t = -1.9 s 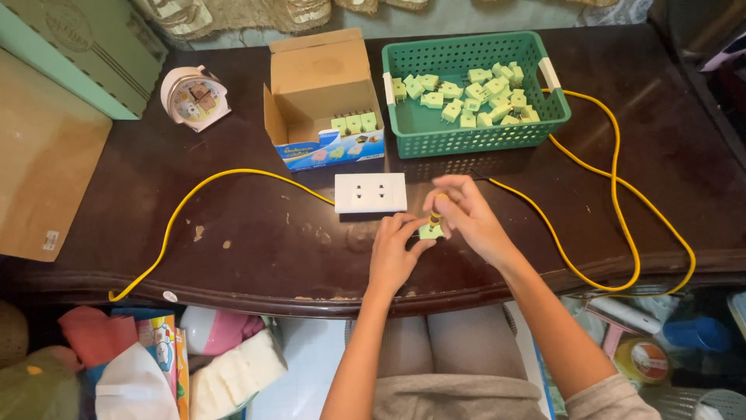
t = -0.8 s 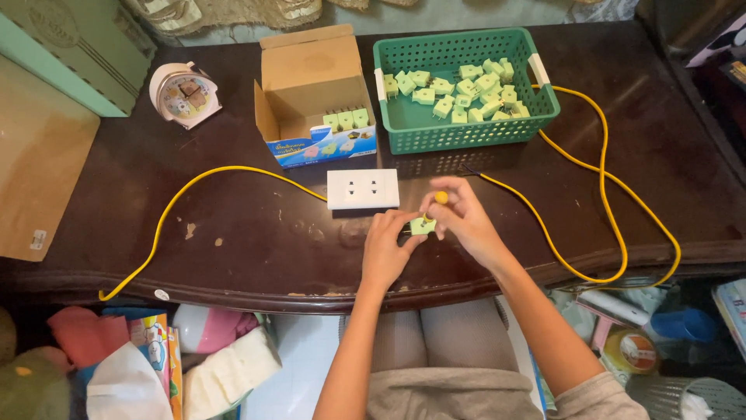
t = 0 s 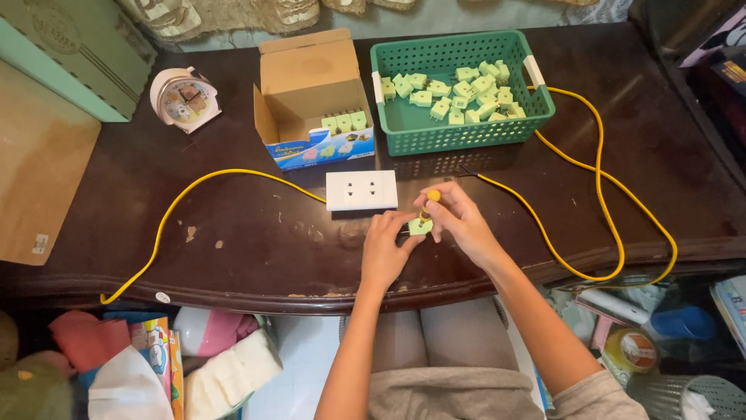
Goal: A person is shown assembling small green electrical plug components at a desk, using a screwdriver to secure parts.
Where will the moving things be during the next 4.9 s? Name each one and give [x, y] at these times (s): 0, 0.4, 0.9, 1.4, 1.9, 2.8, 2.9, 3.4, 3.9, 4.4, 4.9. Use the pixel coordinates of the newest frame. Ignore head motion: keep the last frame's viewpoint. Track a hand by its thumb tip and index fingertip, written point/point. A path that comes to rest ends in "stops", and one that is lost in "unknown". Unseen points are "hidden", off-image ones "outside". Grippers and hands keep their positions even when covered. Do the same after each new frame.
yellow and brown screwdriver: [428, 208] [432, 206] [433, 206] [434, 207] [458, 199] [451, 201] [451, 201] [450, 201] [451, 202] [468, 193] [465, 200]
green plug cover half: [420, 226] [421, 225] [419, 225] [421, 226] [428, 239] [423, 226] [423, 223] [424, 250] [424, 240] stops
left hand: [423, 238]/[416, 218] [423, 238]/[415, 218] [423, 238]/[415, 218] [423, 239]/[415, 219] [429, 255]/[408, 211] [427, 240]/[416, 221] [428, 234]/[417, 217] [423, 241]/[416, 235] [429, 225]/[418, 212] [422, 217]/[413, 208] [405, 222]/[396, 225]
right hand: [429, 202]/[425, 192] [431, 200]/[434, 187] [432, 202]/[435, 181] [434, 201]/[430, 191] [471, 186]/[462, 179] [475, 194]/[465, 184] [476, 194]/[465, 185] [473, 195]/[464, 186] [475, 194]/[464, 185] [470, 205]/[475, 202] [459, 212]/[473, 204]

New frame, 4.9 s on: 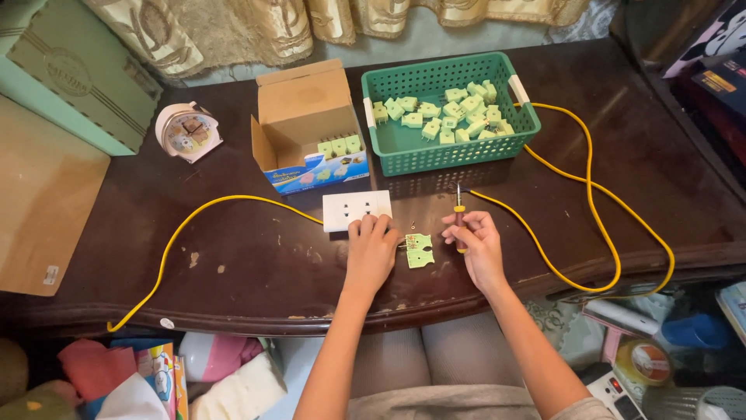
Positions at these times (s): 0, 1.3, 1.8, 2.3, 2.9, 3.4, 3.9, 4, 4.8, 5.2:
yellow and brown screwdriver: [459, 216] [435, 233] stops
left hand: [402, 240]/[392, 243] [401, 228]/[396, 222] [402, 229]/[399, 219] [407, 232]/[402, 223] [405, 235]/[403, 227] [406, 237]/[403, 228] stops
right hand: [453, 228]/[467, 219] [427, 237]/[425, 228] [426, 239]/[426, 229] [423, 239]/[428, 229] [422, 241]/[426, 232] [424, 244]/[430, 236] [422, 240]/[429, 230] [423, 239]/[431, 231] stops

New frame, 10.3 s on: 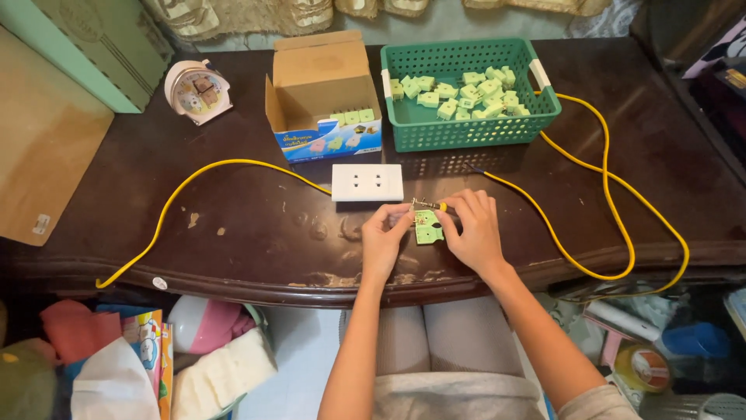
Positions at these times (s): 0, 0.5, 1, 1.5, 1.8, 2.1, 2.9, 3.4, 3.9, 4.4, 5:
left hand: [416, 214]/[413, 205] [418, 215]/[415, 207] [419, 215]/[416, 207] [418, 216]/[413, 207] [419, 216]/[414, 207] [418, 215]/[414, 207] [417, 216]/[414, 207] [410, 215]/[407, 208] [396, 217]/[396, 215] [417, 225]/[411, 227] [408, 219]/[405, 226]

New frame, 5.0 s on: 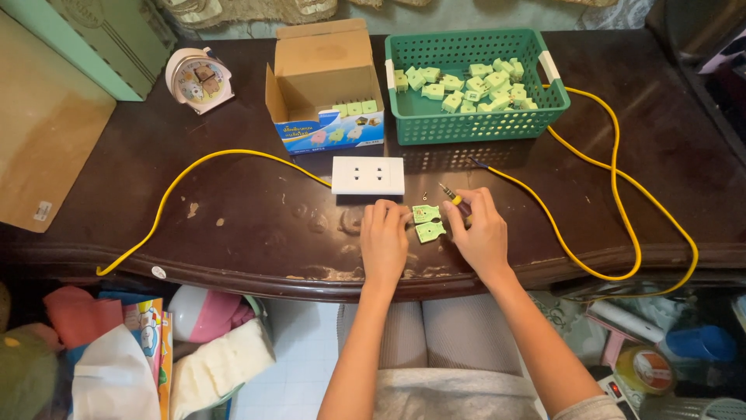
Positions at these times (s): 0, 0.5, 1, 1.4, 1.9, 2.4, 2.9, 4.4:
yellow and brown screwdriver: [458, 201] [445, 210] [447, 208] stops
small metal plug prong: [409, 215] [412, 197] stops
left hand: [409, 214]/[406, 221] [411, 204]/[407, 201] [418, 203]/[414, 193] [418, 202]/[412, 192] [417, 202]/[412, 192] [419, 205]/[413, 195] [419, 206]/[415, 198] [419, 210]/[415, 202]
right hand: [445, 204]/[457, 197] [435, 215]/[440, 208] [437, 212]/[444, 205] [437, 212]/[444, 204] [436, 212]/[442, 205] [436, 213]/[443, 205] [433, 214]/[444, 201] [438, 211]/[445, 200]

